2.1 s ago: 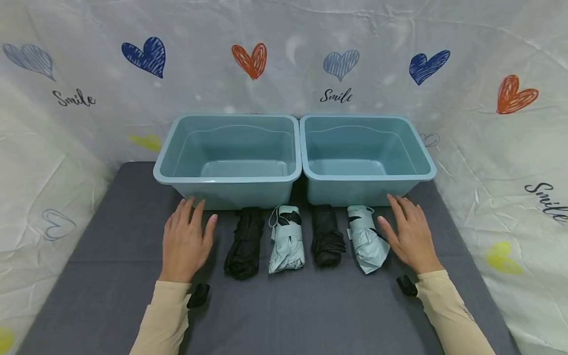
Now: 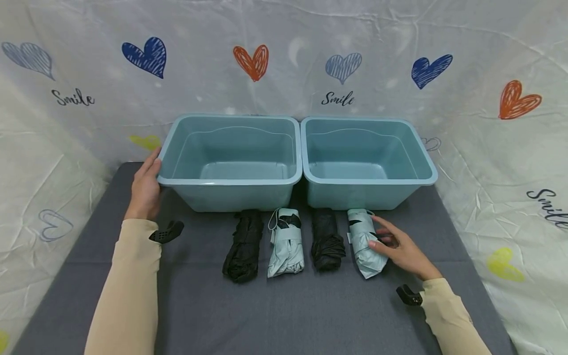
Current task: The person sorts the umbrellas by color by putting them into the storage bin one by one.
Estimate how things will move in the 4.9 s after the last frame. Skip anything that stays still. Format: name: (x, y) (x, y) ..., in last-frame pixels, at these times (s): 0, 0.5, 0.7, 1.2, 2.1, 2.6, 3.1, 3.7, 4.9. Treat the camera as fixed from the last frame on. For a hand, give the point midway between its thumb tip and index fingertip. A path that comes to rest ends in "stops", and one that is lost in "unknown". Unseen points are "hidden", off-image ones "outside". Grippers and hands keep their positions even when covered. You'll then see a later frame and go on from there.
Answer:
light blue folded umbrella: (366, 243) (366, 243) (365, 243) (360, 243) (379, 241) (372, 215) (351, 160) (328, 148) (320, 159)
right hand: (352, 228) (347, 229) (342, 231) (329, 233) (353, 232) (348, 208) (326, 149) (302, 140) (294, 161)

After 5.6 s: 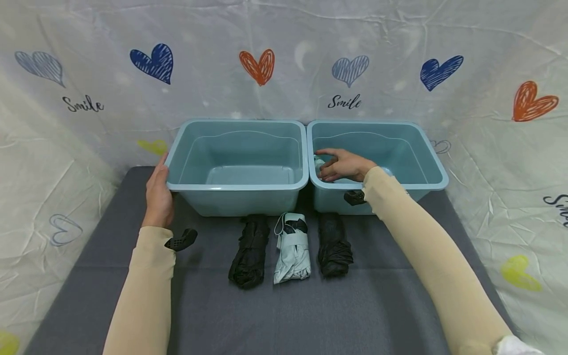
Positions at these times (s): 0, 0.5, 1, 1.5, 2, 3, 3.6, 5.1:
black folded umbrella: (335, 247) (335, 247) (335, 247) (335, 247) (335, 247) (330, 246) (335, 246) (223, 159)
right hand: (300, 164) (305, 153) (317, 160) (328, 199) (321, 232) (302, 238) (309, 240) (203, 151)

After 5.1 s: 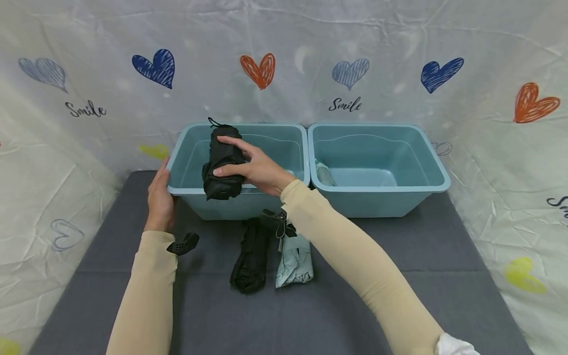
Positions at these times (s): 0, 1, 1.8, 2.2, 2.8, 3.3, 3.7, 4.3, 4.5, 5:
black folded umbrella: (225, 163) (207, 158) (201, 164) (198, 166) (197, 169) (200, 174) (213, 178) stops
right hand: (205, 155) (183, 152) unknown

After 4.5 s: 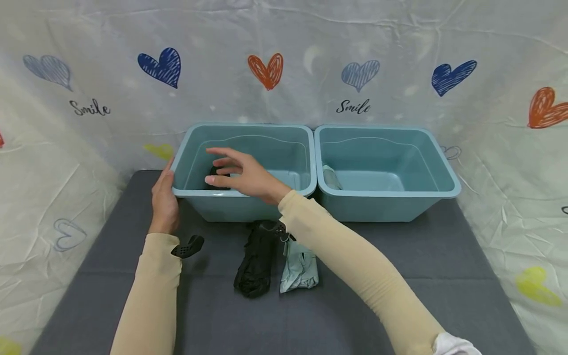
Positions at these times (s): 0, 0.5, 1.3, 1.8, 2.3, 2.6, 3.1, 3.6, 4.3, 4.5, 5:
light blue folded umbrella: (299, 260) (299, 260) (299, 260) (299, 260) (299, 257) (295, 257) (298, 255) (312, 257) (354, 206) (363, 183) (360, 163)
right hand: (195, 165) (235, 196) (295, 230) (285, 241) (274, 246) (268, 247) (273, 243) (284, 244) (325, 194) (336, 172) (332, 152)

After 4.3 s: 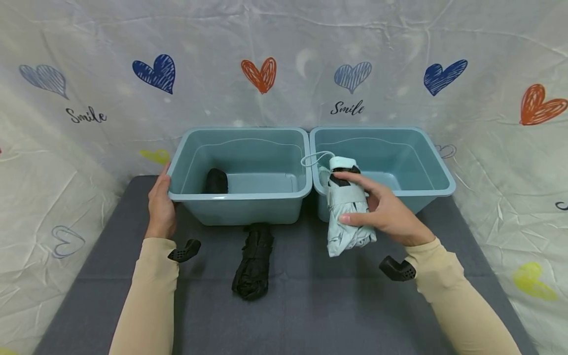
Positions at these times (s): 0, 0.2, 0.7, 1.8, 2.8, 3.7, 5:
light blue folded umbrella: (348, 206) (357, 184) (354, 164) (346, 171) (342, 178) stops
right hand: (320, 195) (330, 173) (327, 153) (319, 171) (321, 170) (323, 166) (260, 245)

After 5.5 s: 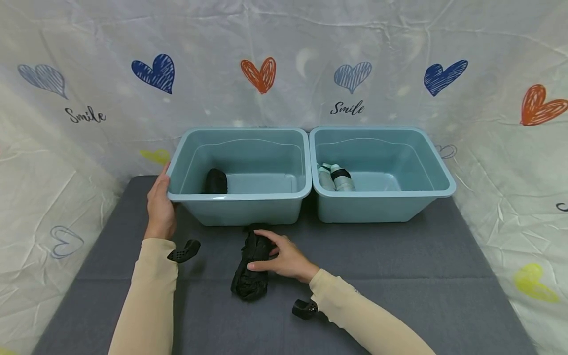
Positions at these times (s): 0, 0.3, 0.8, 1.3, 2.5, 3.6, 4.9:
black folded umbrella: (253, 262) (251, 263) (242, 264) (244, 263) (239, 185) (229, 169) (221, 179)
right hand: (238, 245) (229, 246) (215, 245) (216, 249) (213, 173) (203, 160) (201, 172)

